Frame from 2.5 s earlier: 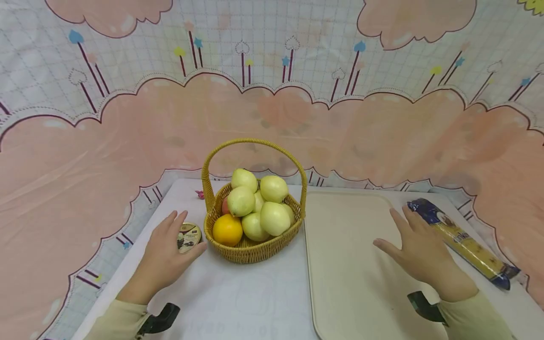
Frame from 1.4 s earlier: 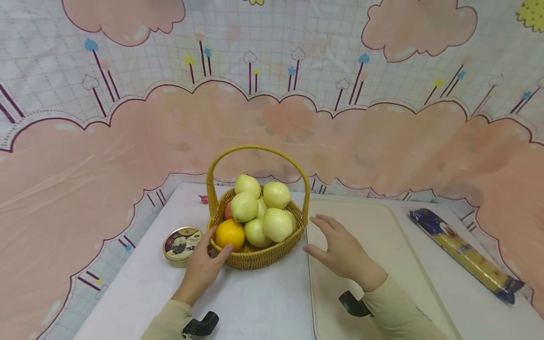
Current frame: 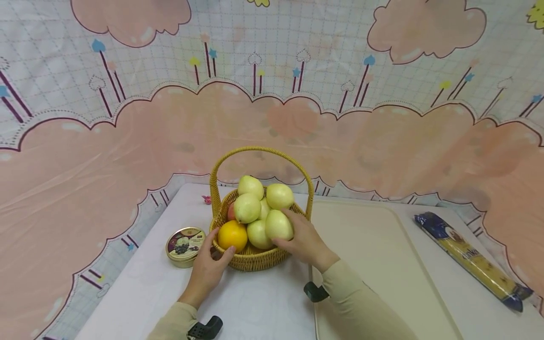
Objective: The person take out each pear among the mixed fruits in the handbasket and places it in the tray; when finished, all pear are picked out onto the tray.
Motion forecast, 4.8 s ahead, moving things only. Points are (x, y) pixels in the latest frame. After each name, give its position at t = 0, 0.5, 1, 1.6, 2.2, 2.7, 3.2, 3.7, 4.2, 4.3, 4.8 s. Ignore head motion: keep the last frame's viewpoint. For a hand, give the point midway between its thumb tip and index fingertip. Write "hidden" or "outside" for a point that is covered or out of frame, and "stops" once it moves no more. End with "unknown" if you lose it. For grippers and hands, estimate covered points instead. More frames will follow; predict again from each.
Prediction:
pale green pear: (279, 226) (279, 226) (279, 226) (282, 225) (295, 224) (314, 224) (332, 224) (339, 221) (337, 214) (337, 214) (334, 210)

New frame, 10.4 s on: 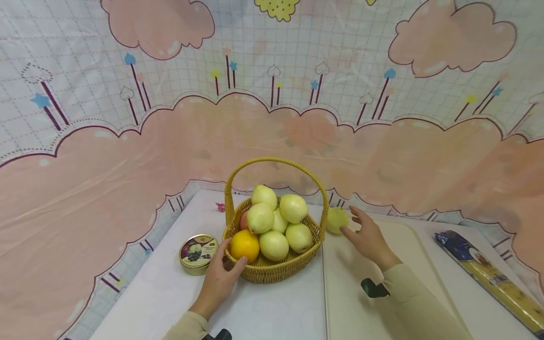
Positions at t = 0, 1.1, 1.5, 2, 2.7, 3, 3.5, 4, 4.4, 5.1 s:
right hand: (339, 216) (288, 223) (271, 216) (259, 212) (252, 214) (252, 216) (257, 218) (259, 219) stops

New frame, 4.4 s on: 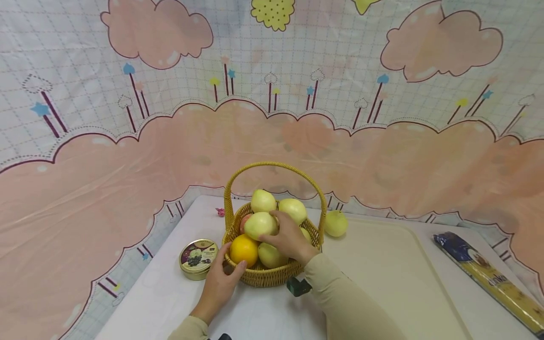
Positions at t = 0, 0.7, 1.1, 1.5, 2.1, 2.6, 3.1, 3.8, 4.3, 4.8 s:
pale green pear: (260, 227) (261, 228) (263, 227) (275, 230) (310, 253) (343, 248) (352, 237) (355, 229) stops
right hand: (260, 223) (258, 225) (261, 224) (269, 228) (301, 250) (336, 245) (346, 235) (351, 227) (354, 224) (354, 224)

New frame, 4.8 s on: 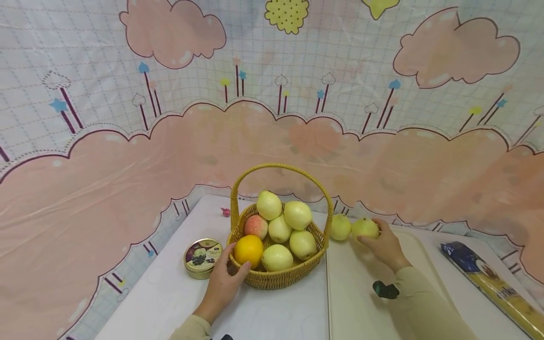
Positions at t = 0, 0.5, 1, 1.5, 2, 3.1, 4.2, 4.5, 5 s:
pale green pear: (365, 231) (372, 235) (375, 233) stops
right hand: (360, 228) (369, 230) (374, 230) (376, 228) (380, 224) (361, 224) (316, 247) (302, 247) (286, 247)

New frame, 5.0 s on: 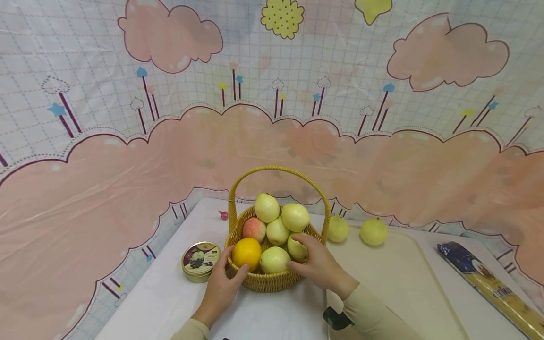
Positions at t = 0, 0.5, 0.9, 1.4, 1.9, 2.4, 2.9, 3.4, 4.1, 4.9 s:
right hand: (284, 249) (275, 249) (281, 245) (281, 241) (280, 241) (280, 239) (281, 240) (282, 239) (278, 246) (266, 252)

